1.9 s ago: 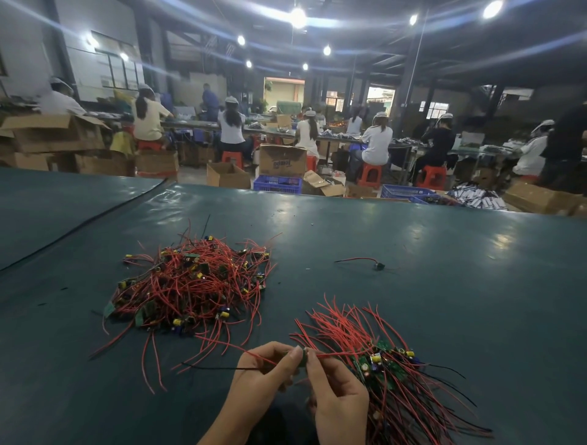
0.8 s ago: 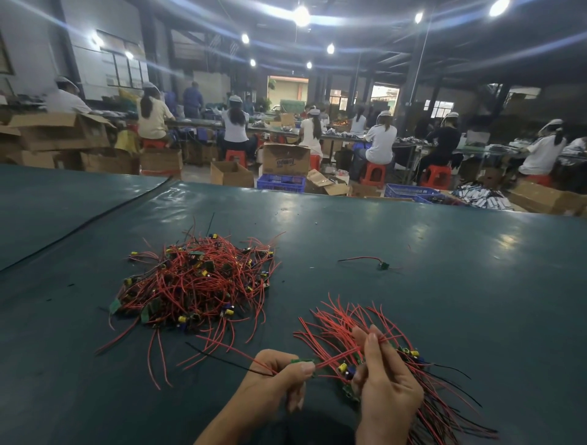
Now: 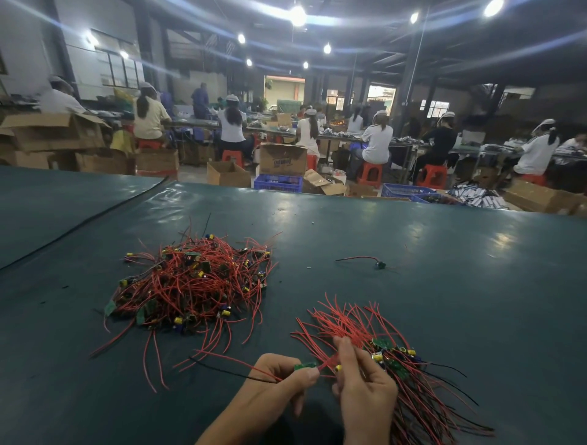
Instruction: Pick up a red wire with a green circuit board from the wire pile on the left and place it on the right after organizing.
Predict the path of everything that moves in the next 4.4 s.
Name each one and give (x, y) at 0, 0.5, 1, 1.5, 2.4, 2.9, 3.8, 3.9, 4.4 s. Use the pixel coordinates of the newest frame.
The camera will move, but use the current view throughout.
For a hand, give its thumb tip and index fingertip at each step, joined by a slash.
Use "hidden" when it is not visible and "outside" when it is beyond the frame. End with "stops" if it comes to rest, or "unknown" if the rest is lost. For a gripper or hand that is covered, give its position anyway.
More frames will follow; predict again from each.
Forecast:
green circuit board with red wires: (305, 367) (287, 357) (341, 347) (270, 348) (292, 357) (285, 363) (278, 356) (282, 358) (274, 359)
left hand: (321, 367)/(306, 400) (308, 358)/(294, 396) (327, 372)/(324, 379) (288, 345)/(293, 323) (296, 337)/(307, 371) (309, 355)/(295, 386) (302, 348)/(299, 375) (308, 348)/(299, 378) (303, 353)/(291, 382)
right hand: (340, 339)/(331, 340) (374, 338)/(358, 338) (356, 343)/(343, 323) (293, 364)/(292, 351) (317, 351)/(304, 352) (322, 347)/(297, 359) (302, 353)/(293, 359) (301, 354)/(292, 360) (363, 340)/(354, 343)

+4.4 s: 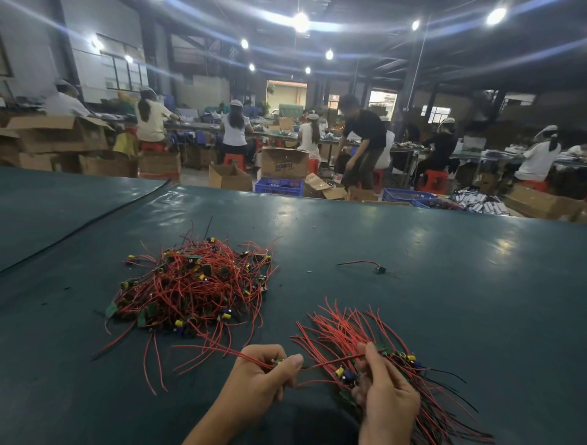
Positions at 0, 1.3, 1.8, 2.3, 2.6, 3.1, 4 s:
green circuit board with red wires: (274, 363) (329, 355) (362, 359) (361, 364) stops
left hand: (303, 357)/(291, 386) (220, 314)/(236, 346) (242, 345)/(234, 328) (272, 359)/(268, 329) (273, 360)/(258, 328) (271, 356)/(253, 327) (269, 337)/(262, 311)
right hand: (363, 345)/(353, 348) (357, 348)/(310, 386) (367, 349)/(343, 346) (339, 352)/(317, 357) (332, 353)/(311, 360) (331, 355)/(308, 363) (331, 355)/(309, 365)

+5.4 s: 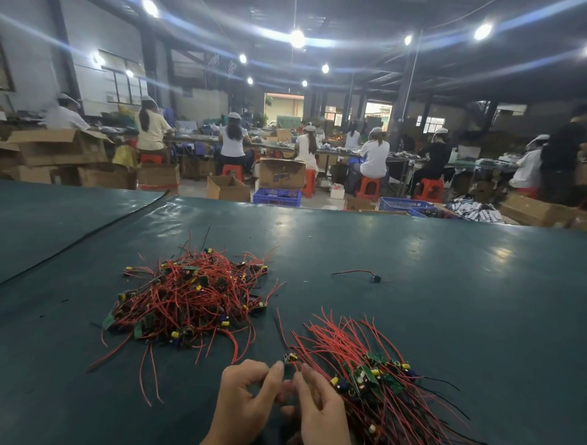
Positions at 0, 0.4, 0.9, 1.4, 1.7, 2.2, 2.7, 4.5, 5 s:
green circuit board with red wires: (292, 358) (283, 347) (268, 346) (294, 376) (293, 380) (275, 376) (290, 380) (282, 381) (298, 392)
left hand: (283, 361)/(281, 397) (264, 341)/(288, 384) (260, 343)/(264, 343) (302, 363)/(291, 386) (301, 362)/(293, 397) (282, 358)/(265, 391) (299, 361)/(293, 398) unknown
right hand: (291, 375)/(295, 365) (303, 378)/(292, 361) (320, 368)/(322, 352) (298, 366)/(285, 369) (298, 367)/(280, 379) (342, 353)/(316, 364) (290, 369)/(275, 396) (309, 363)/(282, 381) (297, 378)/(288, 394)

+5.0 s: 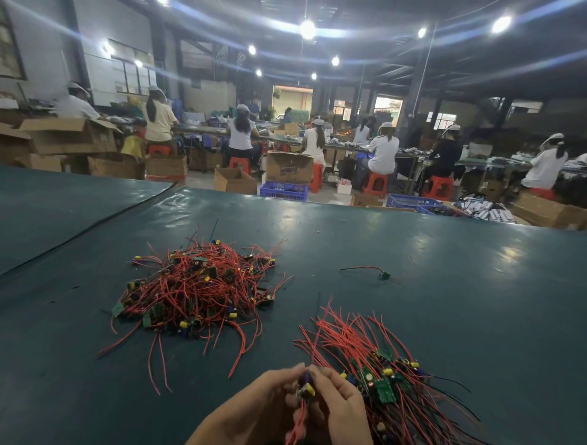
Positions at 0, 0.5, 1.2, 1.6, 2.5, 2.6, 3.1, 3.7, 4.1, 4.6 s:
green circuit board with red wires: (306, 386) (297, 369) (304, 369) (297, 365) (288, 369) (293, 368) (311, 370) (357, 351) stops
green circuit board with red wires: (232, 314) (232, 314) (232, 314) (232, 314) (232, 314) (232, 314) (232, 314) (232, 314) (241, 326) (248, 330)
right hand: (305, 373)/(297, 389) (311, 369)/(303, 373) (353, 351)/(345, 356) (367, 349)/(362, 353) (356, 345)/(336, 349) (321, 353)/(302, 381) (317, 362)/(303, 383) (355, 362)/(345, 352) (331, 362)/(330, 350) (322, 365)/(316, 358)

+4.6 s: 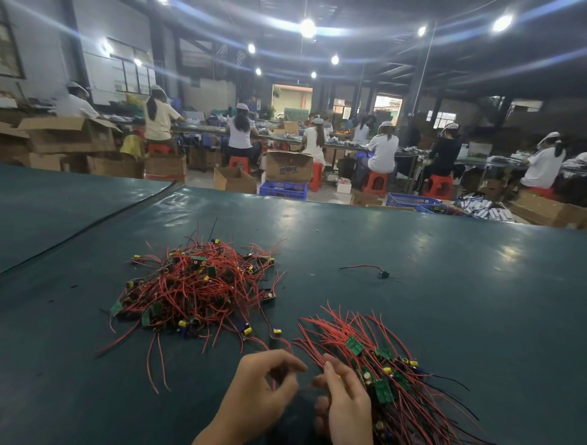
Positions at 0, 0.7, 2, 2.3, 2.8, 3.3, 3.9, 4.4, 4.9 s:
green circuit board with red wires: (276, 334) (300, 358) (281, 367) (301, 365) (308, 374) (307, 383) (287, 373) (304, 379) (289, 369)
left hand: (292, 372)/(308, 373) (262, 329)/(265, 372) (287, 342)/(286, 351) (305, 357)/(309, 368) (317, 363)/(311, 389) (319, 368)/(303, 395) (298, 354)/(284, 385) (316, 366)/(299, 392) (305, 352)/(287, 383)
right hand: (321, 364)/(316, 357) (310, 377)/(300, 372) (316, 359)/(297, 385) (356, 356)/(315, 343) (311, 360)/(298, 372) (319, 362)/(304, 367) (358, 350)/(345, 349) (307, 361)/(298, 377) (369, 352)/(358, 359)

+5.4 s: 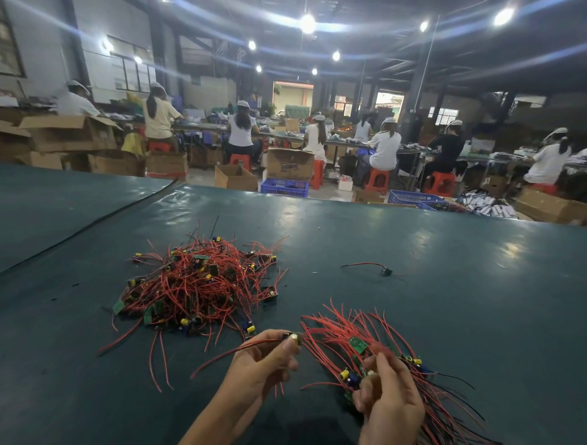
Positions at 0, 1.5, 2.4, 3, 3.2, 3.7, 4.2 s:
green circuit board with red wires: (293, 339) (310, 358) (298, 370) (283, 361) (291, 365) (294, 371) (302, 365)
left hand: (296, 348)/(296, 347) (328, 383)/(332, 374) (308, 364)/(295, 393) (292, 352)/(281, 380) (301, 359)/(290, 386) (302, 367)/(287, 389) (307, 352)/(290, 384)
right hand: (376, 355)/(365, 351) (321, 359)/(316, 370) (331, 356)/(321, 364) (354, 349)/(343, 356) (308, 355)/(303, 369) (360, 346)/(350, 349) (302, 362)/(287, 370)

